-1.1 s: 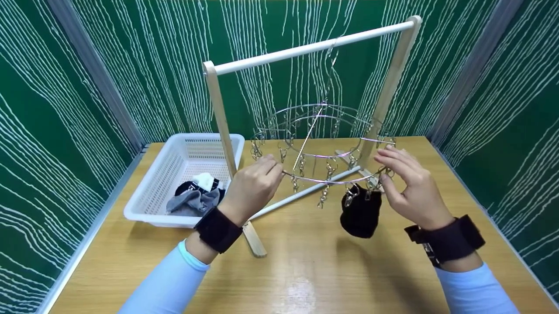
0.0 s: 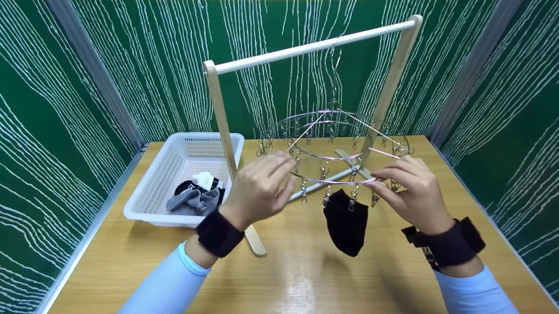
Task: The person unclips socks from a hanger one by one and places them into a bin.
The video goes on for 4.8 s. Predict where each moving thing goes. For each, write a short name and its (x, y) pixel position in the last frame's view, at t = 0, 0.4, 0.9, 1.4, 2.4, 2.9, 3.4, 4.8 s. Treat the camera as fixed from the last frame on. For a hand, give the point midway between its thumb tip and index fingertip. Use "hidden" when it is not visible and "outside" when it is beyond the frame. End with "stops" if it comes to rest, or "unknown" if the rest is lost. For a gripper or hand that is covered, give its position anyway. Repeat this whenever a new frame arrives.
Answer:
black sock: (347, 223) (327, 221) (322, 222) (317, 217) (320, 214) (320, 214) (320, 214) (312, 224)
left hand: (306, 169) (312, 173) (304, 170) (302, 169) (301, 167) (302, 193) (322, 211) (324, 228)
right hand: (379, 180) (363, 183) (353, 183) (342, 198) (333, 191) (335, 190) (336, 189) (341, 191)

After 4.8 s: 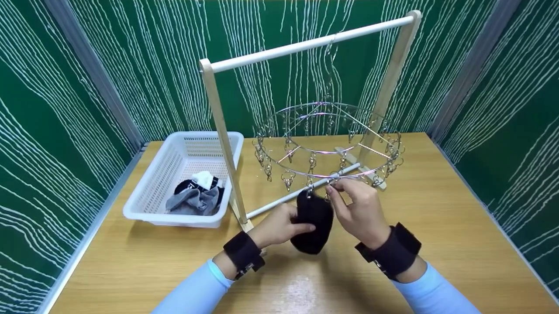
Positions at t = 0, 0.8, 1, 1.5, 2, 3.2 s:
black sock: (312, 222) (264, 218) (246, 215) (204, 190) (193, 168) (219, 181)
left hand: (324, 226) (279, 216) (261, 211) (217, 187) (205, 159) (222, 194)

